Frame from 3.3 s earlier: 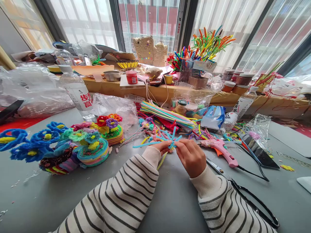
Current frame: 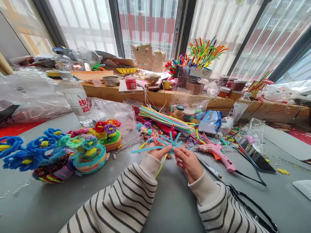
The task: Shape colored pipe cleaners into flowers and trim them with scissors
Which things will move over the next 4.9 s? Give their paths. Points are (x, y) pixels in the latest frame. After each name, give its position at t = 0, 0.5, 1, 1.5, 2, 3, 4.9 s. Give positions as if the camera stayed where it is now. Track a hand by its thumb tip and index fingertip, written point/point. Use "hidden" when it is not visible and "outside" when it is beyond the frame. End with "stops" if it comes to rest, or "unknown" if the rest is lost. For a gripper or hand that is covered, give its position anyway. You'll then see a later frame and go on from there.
left hand: (173, 147)/(168, 149) (174, 147)/(166, 146) (173, 146)/(167, 145) (175, 149)/(169, 146) (174, 149)/(165, 143) stops
right hand: (175, 148)/(174, 153) (175, 149)/(174, 154) (172, 153)/(172, 154) (178, 147)/(175, 146) (179, 147)/(180, 148) (185, 144)/(179, 146) (177, 146)/(176, 149)

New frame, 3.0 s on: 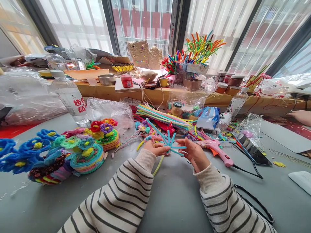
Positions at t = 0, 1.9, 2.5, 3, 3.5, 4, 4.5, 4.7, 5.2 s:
left hand: (172, 148)/(161, 141) (171, 144)/(163, 141) (172, 147)/(163, 141) (171, 145)/(161, 140) (172, 147)/(161, 140) (172, 147)/(166, 140) (171, 146)/(161, 140) (172, 147)/(161, 141) (173, 149)/(169, 148)
right hand: (182, 141)/(177, 143) (175, 143)/(174, 146) (177, 143)/(176, 142) (176, 148)/(172, 143) (177, 150)/(169, 146) (176, 146)/(176, 148) (179, 146)/(176, 145) (179, 148)/(173, 145) (175, 149)/(174, 150)

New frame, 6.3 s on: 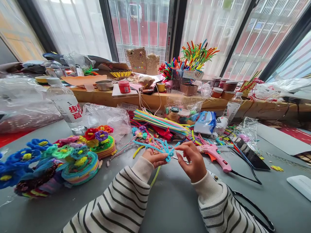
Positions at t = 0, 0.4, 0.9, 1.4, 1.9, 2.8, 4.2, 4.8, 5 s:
light blue pipe cleaner flower: (170, 154) (168, 156) (168, 154) (168, 152) (169, 154) (169, 153) (171, 163) (172, 163) (168, 156)
left hand: (170, 155)/(163, 152) (170, 156)/(164, 153) (168, 154)/(163, 153) (169, 154)/(162, 152) (171, 155)/(169, 155) (169, 155)/(161, 149) (173, 167)/(163, 152) (175, 168)/(166, 155) (170, 157)/(161, 150)
right hand: (178, 154)/(175, 149) (176, 155)/(170, 156) (172, 157)/(171, 158) (171, 155)/(173, 158) (173, 154)/(173, 159) (179, 149)/(175, 155) (173, 157)/(177, 160) (175, 154)/(175, 158) (176, 151)/(176, 150)

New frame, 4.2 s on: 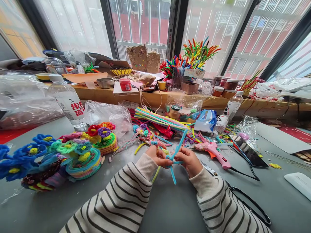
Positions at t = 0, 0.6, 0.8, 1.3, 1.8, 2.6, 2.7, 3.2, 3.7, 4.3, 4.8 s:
light blue pipe cleaner flower: (172, 159) (173, 159) (169, 153) stops
left hand: (174, 163)/(164, 149) (176, 164)/(167, 152) (171, 154)/(162, 147) (169, 152)/(161, 146) (169, 151)/(158, 146) (167, 150)/(158, 145) (166, 150)/(157, 145) (166, 150)/(158, 145) (168, 151)/(158, 144) stops
right hand: (174, 154)/(177, 157) (176, 150)/(176, 154) (177, 148)/(176, 147) (178, 148)/(175, 151) (174, 149)/(175, 148) (177, 152)/(167, 147) (176, 152)/(168, 147) (176, 153)/(167, 151) (174, 152)/(171, 146) (173, 152)/(173, 156) (174, 149)/(172, 153)

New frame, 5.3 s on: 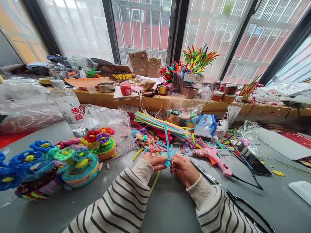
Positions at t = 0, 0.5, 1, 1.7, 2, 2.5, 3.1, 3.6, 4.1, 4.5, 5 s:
left hand: (169, 158)/(159, 151) (168, 158)/(158, 151) (167, 156)/(158, 151) (167, 157)/(158, 152) (167, 157)/(161, 154) (170, 160)/(156, 153) (167, 158)/(161, 153) (169, 156)/(158, 151) (170, 157)/(157, 152) (168, 154)/(157, 151) (173, 165)/(162, 154)
right hand: (171, 157)/(174, 163) (174, 153)/(172, 162) (176, 160)/(170, 156) (170, 160)/(171, 162) (168, 158)/(171, 164) (174, 161)/(168, 160) (169, 162)/(170, 164) (174, 156)/(173, 159) (172, 157)/(171, 160) (172, 157)/(170, 159) (175, 158)/(174, 155)

